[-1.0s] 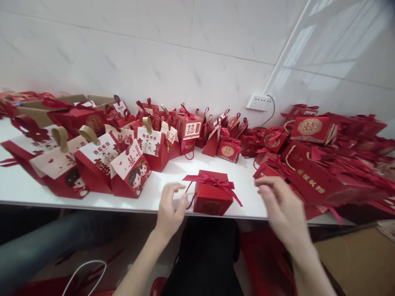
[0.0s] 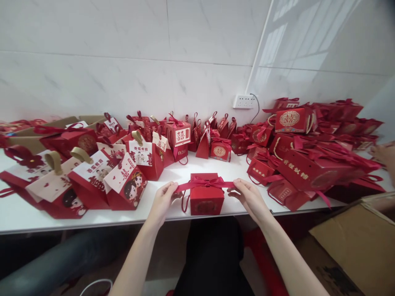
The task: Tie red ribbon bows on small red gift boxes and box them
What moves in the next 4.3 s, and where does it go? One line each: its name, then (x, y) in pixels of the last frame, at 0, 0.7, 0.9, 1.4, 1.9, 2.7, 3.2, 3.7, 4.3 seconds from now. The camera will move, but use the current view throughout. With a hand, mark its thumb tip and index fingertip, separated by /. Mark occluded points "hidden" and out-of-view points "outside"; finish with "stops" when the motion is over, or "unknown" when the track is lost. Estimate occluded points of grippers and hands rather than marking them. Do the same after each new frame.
red gift box with ribbon bow and red cord handles: (206, 193) (208, 193) (207, 194) (205, 194) (206, 195) (209, 196) (214, 197) (246, 194) (253, 200)
left hand: (180, 182)/(178, 190) (203, 212)/(197, 228) (209, 212)/(206, 228) (185, 182)/(181, 192) (196, 180)/(191, 191) (197, 182)/(191, 194) (200, 189)/(200, 177) (226, 212)/(228, 188) (208, 192)/(214, 179)
right hand: (233, 180)/(233, 188) (232, 199)/(233, 213) (223, 203)/(223, 218) (233, 181)/(235, 193) (217, 176)/(224, 190) (220, 179)/(228, 193) (222, 217)/(225, 174) (260, 196)/(236, 190) (248, 220)/(286, 192)

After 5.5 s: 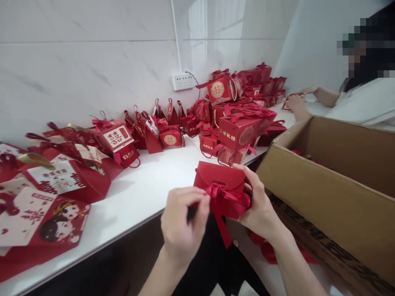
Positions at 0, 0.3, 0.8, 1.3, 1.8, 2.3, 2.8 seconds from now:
red gift box with ribbon bow and red cord handles: (221, 190) (242, 189) (358, 218) outside (387, 165) (364, 175) (375, 175)
left hand: (204, 198)/(207, 199) (214, 176)/(212, 179) (293, 228)/(287, 172) (324, 185)/(334, 173) (329, 186)/(333, 178) (330, 178)/(335, 180) (318, 180)/(335, 185)
right hand: (223, 206)/(242, 167) (247, 207)/(270, 169) (365, 243)/outside outside (385, 176)/outside (363, 186)/outside (368, 185)/outside

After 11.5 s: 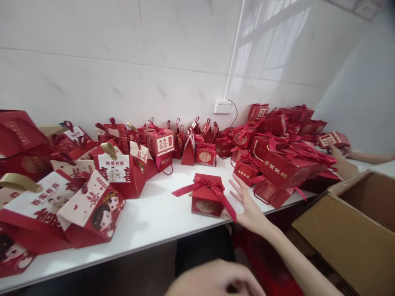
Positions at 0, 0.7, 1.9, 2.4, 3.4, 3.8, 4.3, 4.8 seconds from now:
red gift box with ribbon bow and gold rope handles: (207, 196) (208, 194) (204, 199) (201, 205) (200, 206) (199, 208) (205, 212) (205, 212)
left hand: (245, 278)/(245, 278) (197, 186)/(189, 198) (190, 197)/(186, 213) (183, 200)/(178, 209) (198, 212)/(191, 230) (189, 205)/(187, 211) (203, 201)/(202, 196) (205, 201)/(203, 194)
right hand: (224, 210)/(233, 178) (225, 198)/(225, 214) (233, 198)/(231, 213) (233, 198)/(233, 212) (209, 233)/(204, 210) (205, 227)/(197, 225) (218, 230)/(210, 232) (233, 187)/(233, 200)

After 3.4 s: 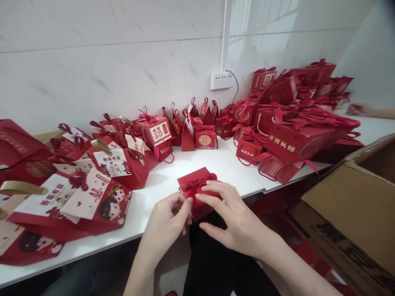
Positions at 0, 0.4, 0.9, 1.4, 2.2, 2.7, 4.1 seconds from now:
red gift box with ribbon bow and gold rope handles: (198, 191) (198, 192) (205, 195) (206, 195) (204, 198) (205, 200) (208, 204)
left hand: (194, 198)/(189, 214) (184, 192)/(184, 198) (201, 186)/(200, 181) (202, 185)/(201, 179) (186, 187)/(180, 203) (189, 185)/(184, 199) (187, 189)/(185, 204)
right hand: (206, 217)/(198, 196) (202, 211)/(194, 210) (216, 212)/(206, 216) (230, 169)/(232, 182) (214, 180)/(223, 193) (216, 181)/(226, 195) (228, 205)/(228, 181)

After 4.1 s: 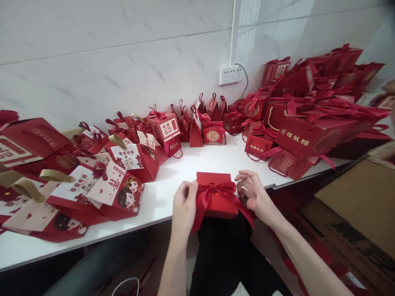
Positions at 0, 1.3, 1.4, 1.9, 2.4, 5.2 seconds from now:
red gift box with ribbon bow and gold rope handles: (216, 195) (234, 195) (232, 195) (291, 171) (295, 172) outside
left hand: (196, 180)/(194, 194) (208, 187)/(205, 198) (206, 184)/(201, 201) (218, 183)/(210, 200) (230, 187)/(220, 201) (300, 198)/(291, 196)
right hand: (236, 196)/(235, 174) (235, 220)/(253, 170) (235, 219)/(250, 171) (336, 176)/(286, 171) (287, 195)/(323, 164) outside

